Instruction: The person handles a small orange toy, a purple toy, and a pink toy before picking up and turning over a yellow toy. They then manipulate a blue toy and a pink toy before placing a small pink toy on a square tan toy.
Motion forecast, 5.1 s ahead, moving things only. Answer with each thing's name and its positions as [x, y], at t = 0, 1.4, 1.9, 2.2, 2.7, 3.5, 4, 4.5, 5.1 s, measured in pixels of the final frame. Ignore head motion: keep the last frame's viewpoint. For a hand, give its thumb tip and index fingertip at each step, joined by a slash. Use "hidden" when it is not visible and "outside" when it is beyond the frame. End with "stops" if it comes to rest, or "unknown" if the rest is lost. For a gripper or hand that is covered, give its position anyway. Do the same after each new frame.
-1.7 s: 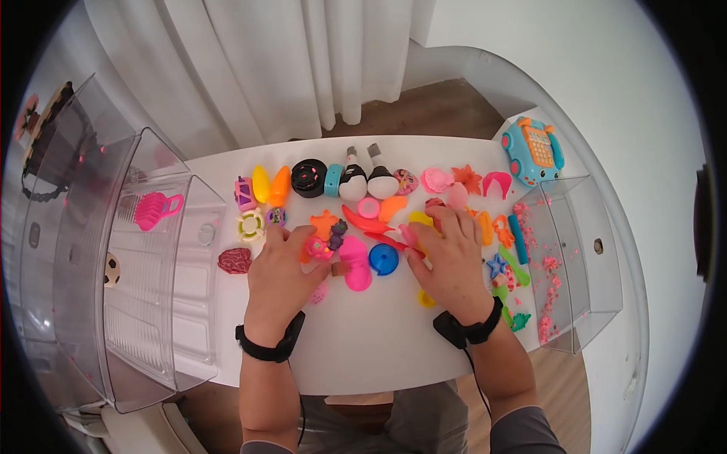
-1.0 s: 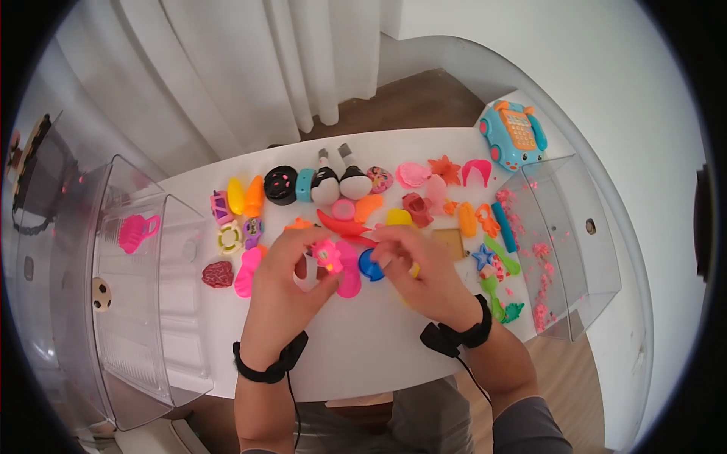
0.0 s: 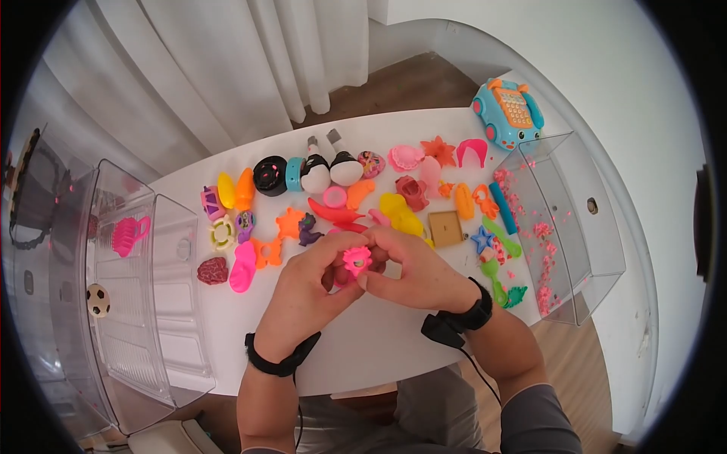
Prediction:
left hand: [363, 282]/[364, 243] [371, 276]/[372, 231] [363, 286]/[361, 237] [360, 285]/[359, 240] [358, 286]/[358, 241] [357, 287]/[357, 242] [359, 287]/[356, 246] [358, 284]/[355, 239] [356, 285]/[353, 241]

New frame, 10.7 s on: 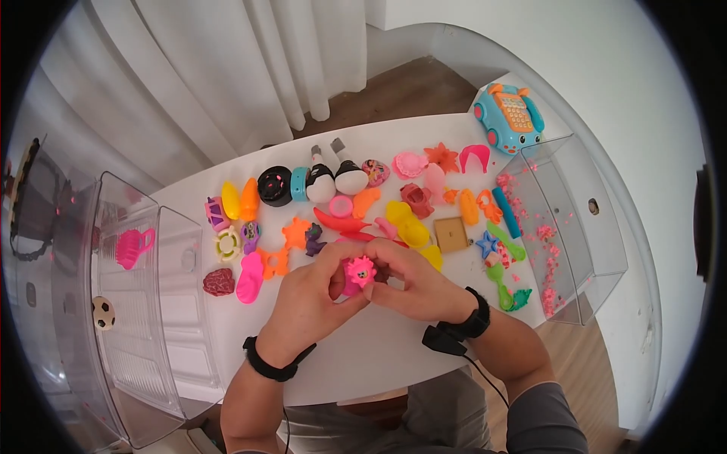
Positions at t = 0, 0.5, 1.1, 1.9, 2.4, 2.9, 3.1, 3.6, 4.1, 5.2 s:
small pink spiky toy figure: [360, 271] [360, 272] [361, 273] [361, 271] [355, 261] [329, 252] [338, 252] [343, 268] [348, 276] [368, 318]
yellow toy slipper: [432, 258] [432, 258] [432, 258] [432, 258] [432, 258] [432, 258] [432, 258] [432, 258] [408, 277] [280, 232]
left hand: [366, 294]/[358, 253] [366, 295]/[358, 253] [368, 294]/[358, 254] [371, 294]/[356, 257] [370, 289]/[357, 248] [348, 273]/[331, 235] [349, 272]/[339, 231] [352, 294]/[347, 246] [355, 301]/[353, 254] [366, 344]/[380, 316]
right hand: [367, 292]/[358, 263] [368, 293]/[359, 267] [369, 294]/[356, 265] [366, 295]/[357, 267] [376, 274]/[361, 254] [389, 239]/[391, 239] [402, 268]/[406, 262] [402, 264]/[401, 255] [416, 285]/[407, 263] [272, 240]/[281, 224]

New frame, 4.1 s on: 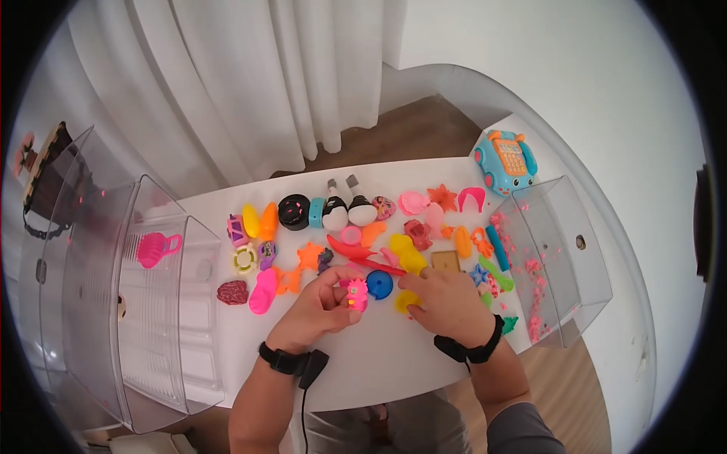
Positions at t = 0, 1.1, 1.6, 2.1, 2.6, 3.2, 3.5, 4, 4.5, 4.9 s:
small pink spiky toy figure: [357, 294] [371, 332] [365, 308] [365, 289] stops
yellow toy slipper: [407, 301] [295, 253] stops
left hand: [362, 315]/[362, 276] [367, 354]/[381, 331] [370, 333]/[376, 302] [381, 313]/[369, 277] [376, 310]/[373, 278] stops
right hand: [414, 307]/[407, 288] [290, 259]/[298, 246] [387, 258]/[385, 252] [374, 292]/[371, 287] [368, 300]/[367, 298] [368, 303]/[367, 297] stops

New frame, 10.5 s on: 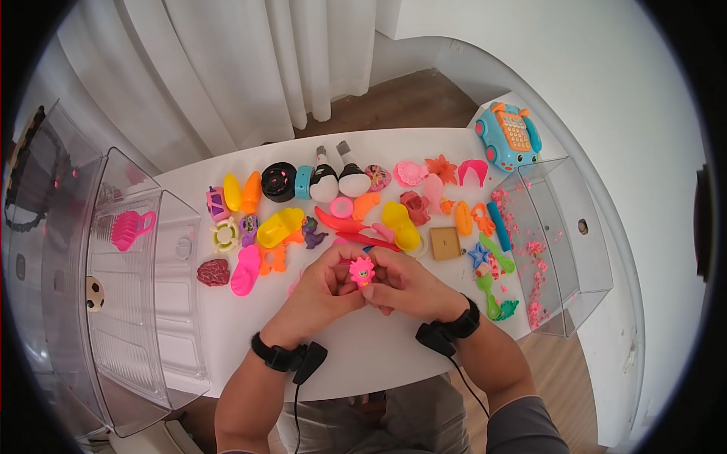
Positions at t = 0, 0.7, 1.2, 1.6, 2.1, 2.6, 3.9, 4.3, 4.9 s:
left hand: [369, 295]/[370, 258] [358, 286]/[366, 258] [354, 272]/[364, 259] [351, 267]/[364, 259] stops

